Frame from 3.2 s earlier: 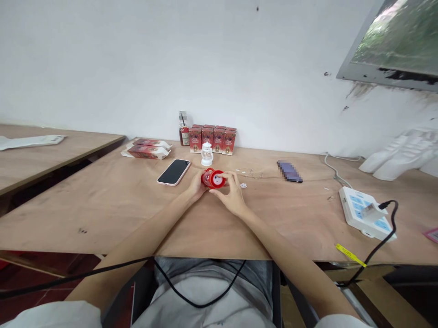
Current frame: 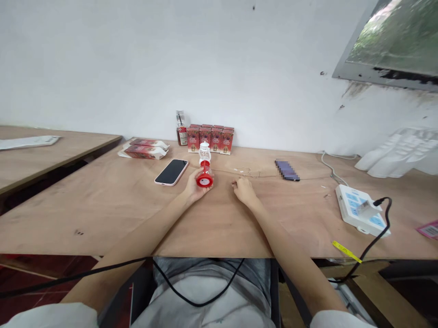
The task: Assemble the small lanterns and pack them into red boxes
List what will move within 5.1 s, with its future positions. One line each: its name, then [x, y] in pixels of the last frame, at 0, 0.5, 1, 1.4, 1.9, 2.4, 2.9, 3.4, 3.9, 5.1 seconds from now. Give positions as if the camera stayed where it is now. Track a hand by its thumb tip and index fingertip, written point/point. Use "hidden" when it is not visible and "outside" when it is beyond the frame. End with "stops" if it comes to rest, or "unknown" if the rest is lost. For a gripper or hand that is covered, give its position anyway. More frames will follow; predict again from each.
left hand: [204, 169]/[209, 170] [202, 168]/[209, 170] [205, 169]/[210, 170] [206, 170]/[213, 171] [204, 169]/[211, 170] [203, 170]/[205, 167] [209, 169]/[212, 168] [211, 168]/[213, 168] [213, 171]/[218, 174] [215, 171]/[219, 175]
right hand: [235, 186]/[231, 185] [239, 183]/[236, 181] [244, 178]/[242, 173] [242, 177]/[241, 176] [247, 177]/[245, 170] [238, 172]/[237, 167] [222, 178]/[218, 180] [220, 179]/[218, 184] [223, 178]/[221, 182] [222, 178]/[219, 181]

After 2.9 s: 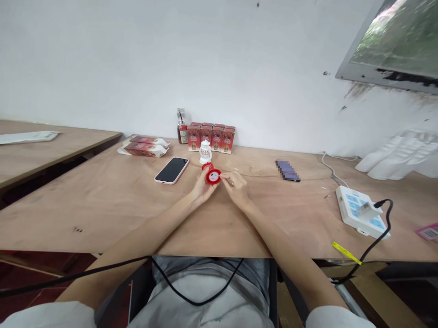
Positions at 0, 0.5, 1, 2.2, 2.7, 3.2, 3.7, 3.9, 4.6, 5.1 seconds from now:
thin wire lantern handle: hidden hidden hidden hidden hidden hidden [252, 176] [251, 175] [244, 166] [244, 167]
left hand: [209, 168]/[212, 167] [212, 167]/[213, 167] [214, 170]/[219, 173] [215, 170]/[220, 174] [218, 170]/[219, 173] [215, 175]/[206, 164] [215, 171]/[204, 168] [217, 172]/[209, 167] [217, 170]/[210, 169] [219, 173]/[213, 169]
right hand: [222, 177]/[218, 179] [221, 179]/[218, 183] [223, 177]/[221, 182] [222, 177]/[220, 180] [223, 176]/[223, 180] [246, 177]/[246, 167] [250, 175]/[250, 174] [251, 176]/[251, 173] [247, 162]/[248, 166] [248, 162]/[248, 165]

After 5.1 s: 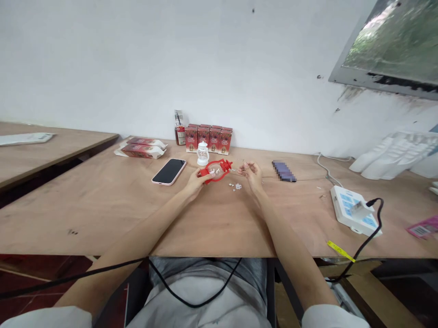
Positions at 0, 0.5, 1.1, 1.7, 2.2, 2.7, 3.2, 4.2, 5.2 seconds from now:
small red lantern: [215, 170] [204, 166] [198, 162] [201, 167] [203, 168] [206, 171] [206, 170] [206, 171] [213, 173]
thin wire lantern handle: [241, 168] [243, 174] [221, 185] [211, 188] [218, 175] [218, 178] [218, 177] [219, 179] hidden
left hand: [216, 174]/[210, 171] [202, 164]/[200, 167] [195, 158]/[192, 162] [200, 164]/[193, 166] [201, 164]/[199, 164] [206, 166]/[203, 165] [205, 165]/[204, 163] [204, 165]/[205, 165] [214, 184]/[210, 176]
right hand: [245, 163]/[245, 166] [239, 174]/[240, 174] [220, 191]/[220, 192] [210, 198]/[210, 182] [218, 181]/[221, 167] [218, 183]/[219, 169] [217, 182]/[220, 169] [217, 184]/[220, 172] [226, 180]/[215, 172]

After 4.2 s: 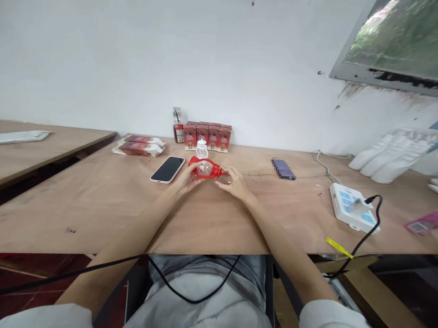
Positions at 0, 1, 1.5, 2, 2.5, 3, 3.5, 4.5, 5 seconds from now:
small red lantern: [205, 169] [212, 170] [210, 169] [210, 170] [211, 169] [225, 163] stops
red cardboard box: [138, 148] [138, 148] [138, 148] [138, 148] [136, 147] [137, 146] [178, 153] [199, 169] [203, 168]
left hand: [203, 163]/[204, 162] [213, 181]/[209, 174] unknown
right hand: [216, 182]/[219, 170] [225, 177]/[214, 170] [211, 190]/[201, 184] [207, 195]/[201, 188] [207, 194]/[202, 183] [212, 187]/[217, 178] [212, 178]/[217, 163] [220, 181]/[213, 180] [208, 183]/[214, 177]

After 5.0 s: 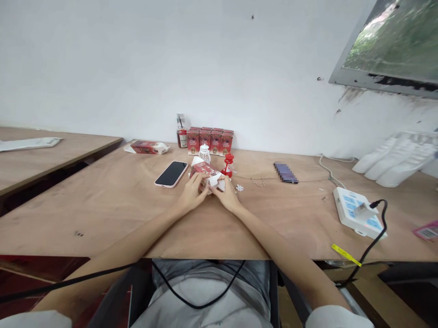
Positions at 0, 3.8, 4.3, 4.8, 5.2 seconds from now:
red cardboard box: [207, 173] [197, 180] [198, 180] [203, 182] [195, 181]
right hand: [211, 187]/[217, 181] [217, 195]/[207, 191] [216, 195]/[208, 193] [223, 192]/[213, 194] [221, 189]/[216, 188]

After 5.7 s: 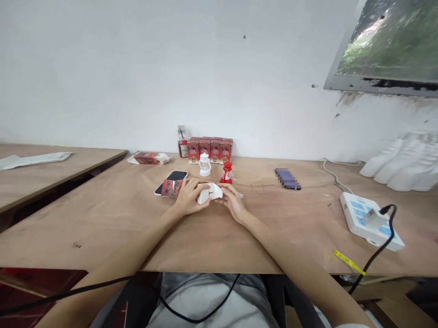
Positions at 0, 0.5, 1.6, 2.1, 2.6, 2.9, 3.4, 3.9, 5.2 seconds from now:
small red lantern: [227, 173] [227, 173] [227, 173] [227, 173] [227, 173] [227, 173] [227, 173] [229, 170] [216, 165]
red cardboard box: [191, 190] [191, 191] [196, 193] [205, 181] [203, 189] [210, 189] stops
left hand: [209, 197]/[210, 189] [210, 199]/[211, 190] [215, 206]/[215, 196] [220, 210]/[219, 186] [202, 184]/[194, 169] [211, 198]/[207, 179] [212, 197]/[200, 173] [212, 197]/[200, 173] [213, 198]/[204, 174]
right hand: [221, 189]/[219, 187] [214, 196]/[215, 190] [212, 203]/[216, 186] [215, 200]/[218, 185] [211, 217]/[203, 212] [213, 203]/[214, 186] [235, 176]/[233, 169] [232, 177]/[223, 159] [209, 164]/[217, 151]

